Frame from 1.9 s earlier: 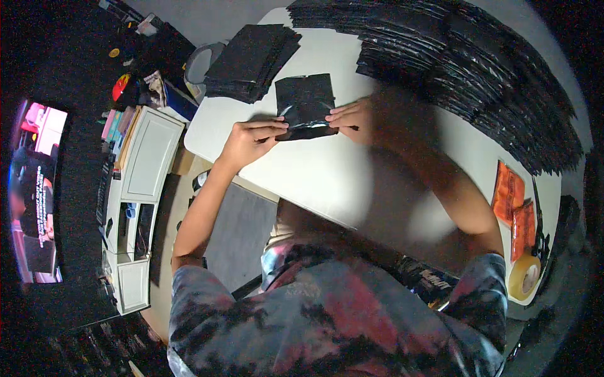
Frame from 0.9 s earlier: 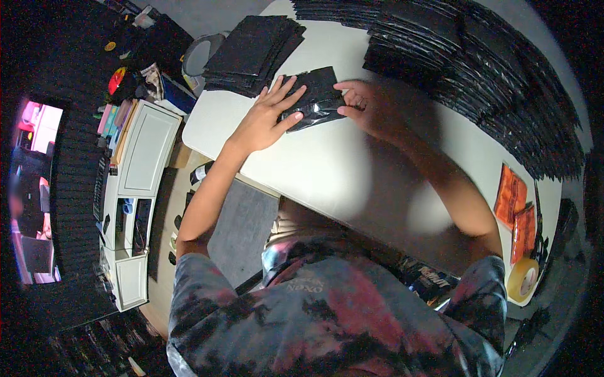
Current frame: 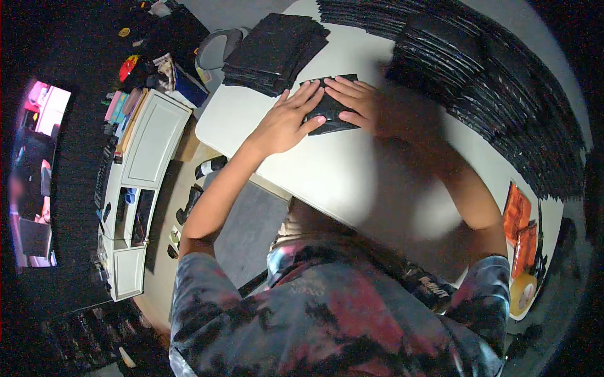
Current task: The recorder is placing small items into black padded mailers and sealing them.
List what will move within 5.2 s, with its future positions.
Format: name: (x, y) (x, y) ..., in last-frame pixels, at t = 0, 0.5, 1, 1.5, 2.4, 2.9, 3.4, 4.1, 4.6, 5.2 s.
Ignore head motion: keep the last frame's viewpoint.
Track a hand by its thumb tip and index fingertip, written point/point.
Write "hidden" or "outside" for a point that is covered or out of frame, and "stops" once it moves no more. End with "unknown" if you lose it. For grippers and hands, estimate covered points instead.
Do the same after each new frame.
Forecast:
folded black padded mailer: (330, 105) (331, 108) (333, 107) (332, 108) (332, 104) (332, 106) (318, 110) (331, 101) stops
right hand: (341, 113)/(328, 86) (341, 124)/(328, 93) (353, 117)/(334, 95) (352, 113)/(332, 94) (351, 105)/(336, 87) stops

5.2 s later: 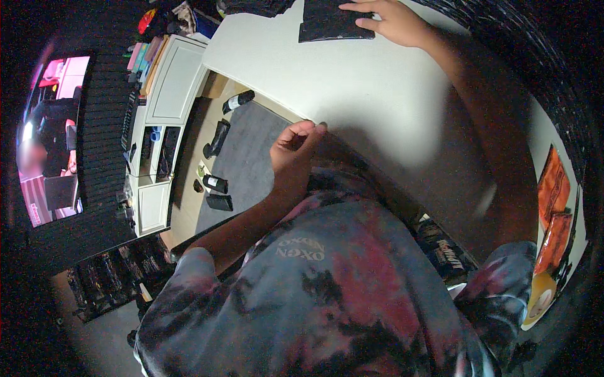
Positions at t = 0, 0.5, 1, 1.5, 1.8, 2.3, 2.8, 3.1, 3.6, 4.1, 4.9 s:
strip of clear tape: (326, 131) (312, 112) outside outside outside outside (338, 26) (345, 22) (332, 28) (341, 23) (345, 10)
left hand: (318, 129)/(316, 129) (301, 107)/(303, 108) (328, 24)/outside (337, 29)/outside (339, 30)/outside (331, 24)/(328, 4) (330, 22)/(331, 17) (334, 37)/(329, 25) (331, 34)/(328, 21) (329, 32)/(333, 18) (329, 30)/(330, 10)
right hand: (359, 23)/(344, 5) (360, 24)/(345, 6) (361, 26)/(341, 10) (347, 5)/outside outside outside (339, 11)/(334, 19) (350, 8)/(345, 14) (337, 26)/(334, 28) (345, 27)/(342, 26) (348, 15)/(353, 18)

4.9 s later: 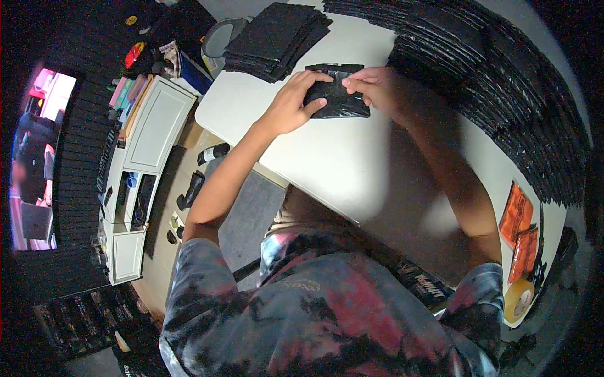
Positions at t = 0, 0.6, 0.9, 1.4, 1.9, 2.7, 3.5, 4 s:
folded black padded mailer: (338, 91) (338, 92) (338, 91) (337, 92) (339, 90) (334, 91) (336, 106) (338, 112)
strip of clear tape: (340, 81) (335, 86) (335, 88) (336, 91) (338, 93) hidden hidden hidden
left hand: (325, 102)/(328, 81) (326, 100)/(328, 76) (324, 101)/(327, 85) (325, 102)/(330, 90) (323, 105)/(326, 103) (319, 120)/(318, 103) (319, 72)/(322, 61) (342, 100)/(337, 72)
right hand: (343, 87)/(345, 88) (342, 92)/(347, 96) (344, 94)/(348, 96) (344, 95)/(347, 94) (344, 91)/(350, 78) (328, 130)/(336, 88) (350, 92)/(364, 71) (334, 127)/(340, 81)

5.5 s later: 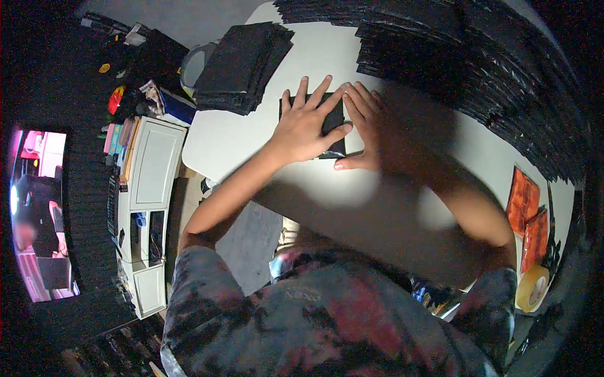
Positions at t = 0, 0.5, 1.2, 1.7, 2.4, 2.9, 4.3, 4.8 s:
folded black padded mailer: (313, 125) (311, 128) (319, 126) outside outside outside outside outside
left hand: (345, 126)/(340, 86) (312, 157)/(311, 134) (302, 143)/(312, 128) (242, 13)/(246, 1) (302, 0)/outside outside outside (269, 69)/(257, 57)
right hand: (340, 161)/(351, 93) (341, 158)/(351, 92) (339, 147)/(327, 141) (342, 120)/(336, 90) (339, 126)/(334, 97) (339, 121)/(335, 92) (357, 116)/(350, 94) (349, 112)/(344, 93)

